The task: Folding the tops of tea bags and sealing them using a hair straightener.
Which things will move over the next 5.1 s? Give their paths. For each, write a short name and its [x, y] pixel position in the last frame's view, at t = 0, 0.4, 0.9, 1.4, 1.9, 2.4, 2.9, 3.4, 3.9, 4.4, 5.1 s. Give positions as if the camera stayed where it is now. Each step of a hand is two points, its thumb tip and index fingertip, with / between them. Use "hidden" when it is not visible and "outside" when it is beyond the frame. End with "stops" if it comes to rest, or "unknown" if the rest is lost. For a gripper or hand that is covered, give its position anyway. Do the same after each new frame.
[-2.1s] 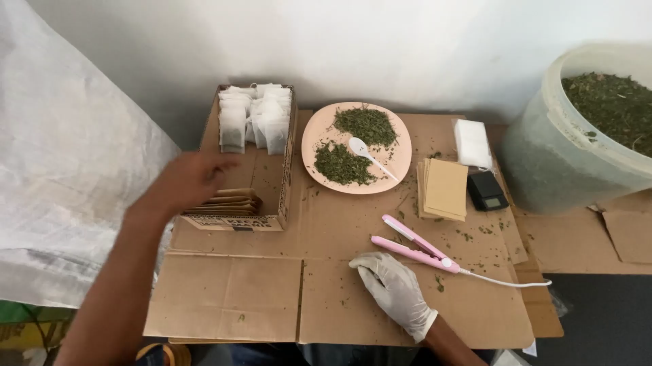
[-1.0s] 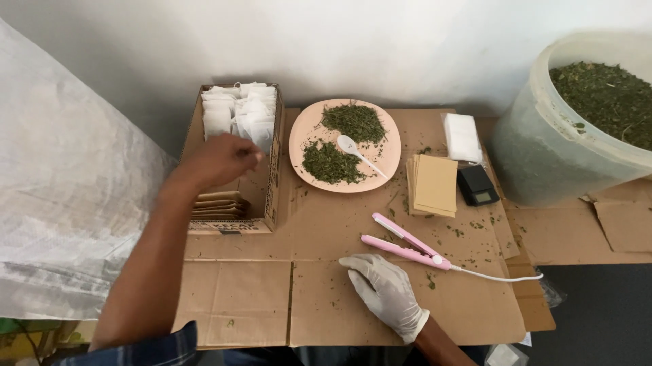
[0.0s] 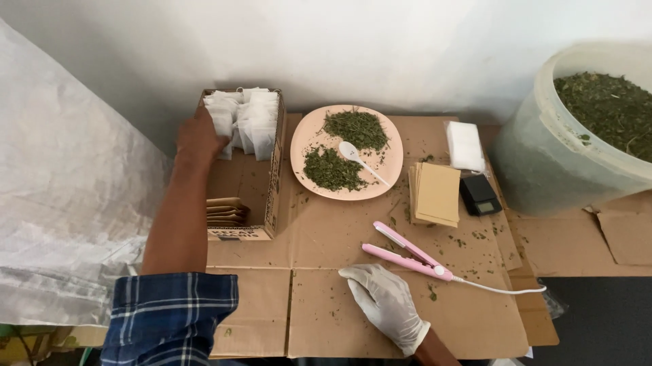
white tea bag: [224, 134] [225, 136] [224, 137] [326, 234] [360, 252] [370, 269] [369, 285] [377, 283] [350, 261] [344, 262] [362, 275]
pink hair straightener: [407, 256] [407, 256] [407, 256] [407, 256] [407, 256] [407, 256] [407, 256] [407, 256] [407, 256] [403, 252] [397, 267]
left hand: [228, 140]/[203, 110] [227, 145]/[214, 139] [213, 132]/[208, 129] [312, 249]/[318, 236] [357, 275]/[363, 238] [345, 290]/[325, 307] [377, 315]/[362, 257] [375, 291]/[347, 234] [348, 264]/[323, 217] [344, 266]/[328, 217] [359, 283]/[352, 236]
right hand: [353, 280]/[343, 273] [353, 279]/[343, 273] [354, 279]/[344, 273] [381, 241]/[375, 214] [355, 271]/[360, 249] [388, 246]/[378, 240] [387, 254]/[376, 252] [396, 258]/[381, 250] [421, 257]/[430, 224] [402, 268]/[408, 238] [392, 288]/[395, 249]

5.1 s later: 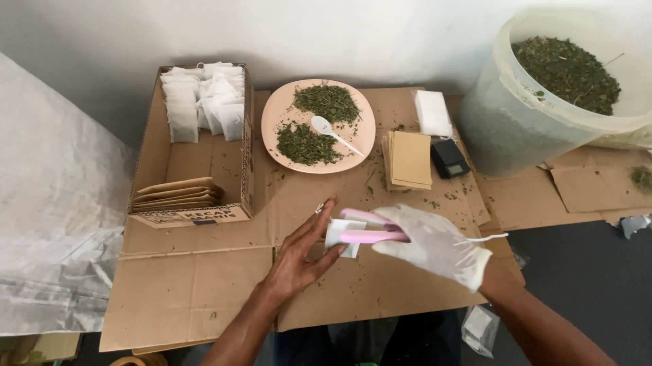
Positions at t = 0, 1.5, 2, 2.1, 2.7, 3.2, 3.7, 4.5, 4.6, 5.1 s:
pink hair straightener: [377, 230] [352, 228] [356, 228] [356, 228] [356, 230] [355, 231] [356, 232] [355, 227] stops
left hand: [341, 248]/[331, 202] [336, 244]/[321, 197] [338, 245]/[322, 198] [338, 246]/[322, 198] [338, 247]/[321, 198] [337, 246]/[321, 199] [338, 247]/[321, 199] [339, 247]/[319, 197] stops
right hand: [373, 249]/[374, 214] [352, 237]/[350, 217] [355, 237]/[352, 218] [355, 238]/[352, 219] [355, 241]/[351, 219] [355, 242]/[352, 219] [355, 243]/[351, 220] [354, 238]/[352, 218] stops

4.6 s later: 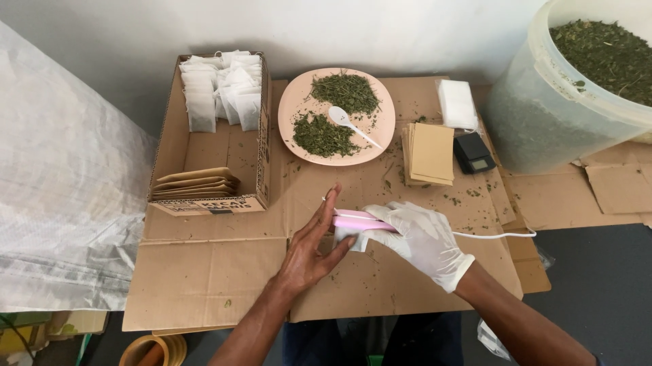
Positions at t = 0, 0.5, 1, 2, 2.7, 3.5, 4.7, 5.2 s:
white tea bag: [351, 236] [351, 235] [350, 235] [350, 233] [348, 232] [348, 233] [347, 230] [326, 210]
pink hair straightener: [370, 221] [369, 219] [369, 218] [368, 216] [368, 215] [368, 215] [369, 214] [406, 204]
left hand: [352, 241]/[334, 190] [350, 240]/[331, 190] [350, 239]/[330, 189] [349, 239]/[328, 188] [349, 237]/[328, 187] [349, 237]/[328, 187] [346, 234]/[323, 184] [326, 218]/[289, 172]
right hand: [369, 232]/[366, 212] [368, 230]/[365, 211] [367, 228]/[365, 209] [368, 226]/[365, 207] [367, 227]/[366, 207] [368, 226]/[366, 207] [368, 228]/[363, 196] [402, 225]/[410, 194]

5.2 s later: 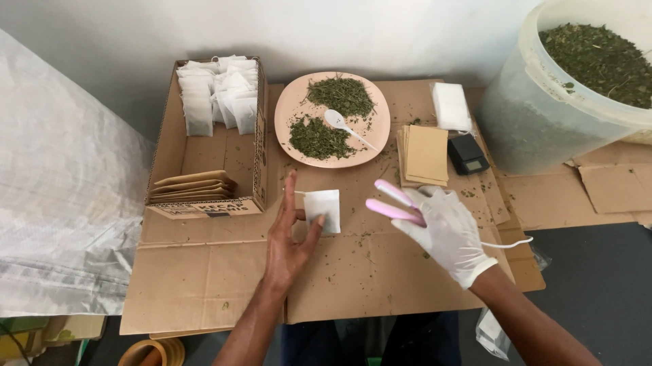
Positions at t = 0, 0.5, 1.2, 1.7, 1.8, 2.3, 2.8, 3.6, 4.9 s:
white tea bag: [322, 211] [322, 211] [322, 213] [322, 212] [323, 213] [324, 214] [333, 218] [360, 224] [358, 218]
pink hair straightener: [401, 205] [393, 216] [403, 223] stops
brown paper envelope: [427, 154] [427, 154] [427, 154] [426, 150] [428, 150] [428, 154] [417, 153] [345, 245] [339, 231]
left hand: [322, 219]/[285, 174] [321, 218]/[286, 172] [319, 219]/[286, 174] [319, 219]/[288, 174] [320, 219]/[288, 174] [321, 222]/[289, 177] [327, 227]/[298, 178] [353, 230]/[342, 169] [328, 228]/[288, 164]
right hand: [397, 226]/[405, 195] [385, 233]/[394, 200] [423, 188]/[422, 166] [435, 185]/[429, 171] [435, 182]/[431, 170] [431, 180]/[430, 175] [437, 142]/[432, 136] [382, 181]/[368, 178] [357, 220]/[352, 223]

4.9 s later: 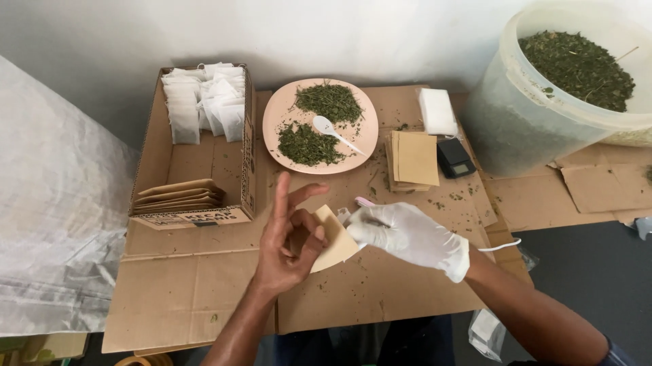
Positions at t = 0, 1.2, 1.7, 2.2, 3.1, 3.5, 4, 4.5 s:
white tea bag: [348, 226] [351, 199] [362, 224] [373, 247] [370, 260] [369, 264] [364, 268] hidden
brown paper envelope: [328, 240] [321, 248] [337, 236] [352, 237] [361, 243] [360, 244] [361, 249] [364, 252]
left hand: [318, 236]/[276, 172] [308, 243]/[362, 228] [316, 231]/[315, 216] [359, 249]/[367, 217] [361, 258]/[369, 222] [360, 262]/[374, 218] [365, 270]/[374, 216] [363, 274]/[376, 212]
right hand: [347, 227]/[342, 231] [360, 225]/[359, 205] [366, 225]/[360, 219] [358, 231]/[369, 230] [368, 226]/[370, 227] [364, 234]/[358, 230] [374, 245]/[373, 245] [374, 250]/[377, 247]

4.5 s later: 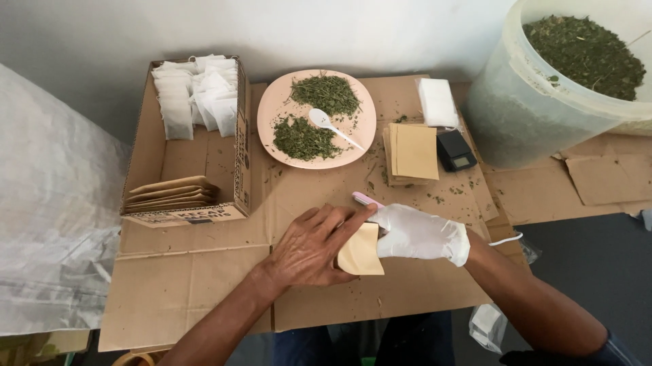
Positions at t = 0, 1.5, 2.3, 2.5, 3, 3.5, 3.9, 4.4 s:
white tea bag: hidden hidden hidden hidden [403, 216] [375, 218] stops
brown paper envelope: [361, 250] [367, 246] [366, 246] [366, 245] [353, 239] [354, 239] [351, 237] [347, 233]
left hand: [360, 273]/[372, 209] [364, 274]/[363, 217] [374, 270]/[358, 223] [372, 269]/[355, 224] [361, 264]/[338, 218] [367, 266]/[339, 217] [365, 263]/[334, 213] [364, 259]/[331, 212]
right hand: [371, 248]/[374, 244] [390, 248]/[368, 221] [377, 245]/[359, 223] [366, 248]/[354, 224] [415, 220]/[409, 207] [376, 223]/[368, 209] [378, 218]/[374, 208] [373, 222]/[374, 174]

